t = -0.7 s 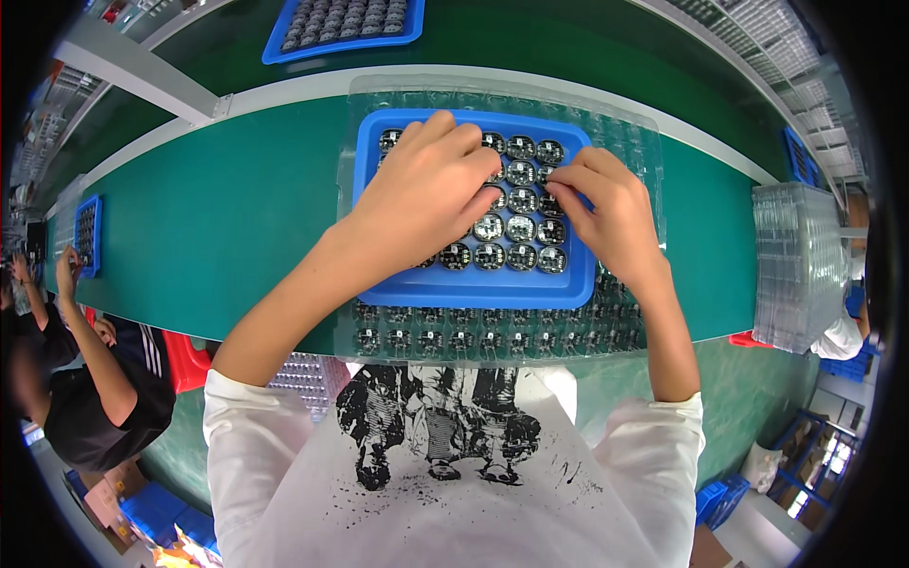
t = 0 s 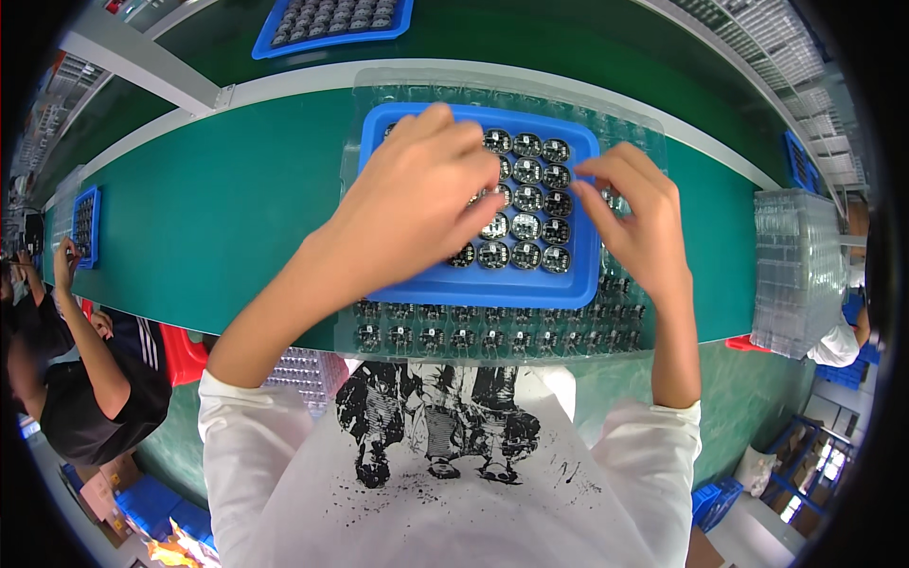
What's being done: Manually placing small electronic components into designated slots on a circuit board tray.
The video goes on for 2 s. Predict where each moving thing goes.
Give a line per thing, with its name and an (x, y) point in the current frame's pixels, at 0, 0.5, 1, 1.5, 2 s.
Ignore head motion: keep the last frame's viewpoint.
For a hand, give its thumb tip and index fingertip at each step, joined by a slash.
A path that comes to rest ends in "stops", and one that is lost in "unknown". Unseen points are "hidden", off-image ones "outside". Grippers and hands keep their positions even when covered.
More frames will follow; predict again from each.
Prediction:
blue plastic tray of round metal components: (480, 204) (480, 204) (476, 203) (480, 205) (478, 132)
left hand: (489, 209)/(479, 193) (483, 273)/(489, 244) (383, 172)/(368, 151) (302, 133)/(301, 124) (309, 139)/(310, 127)
right hand: (581, 187)/(585, 170) (596, 226)/(605, 200) (592, 222)/(596, 225) (595, 225)/(604, 233) (607, 151)/(614, 161)

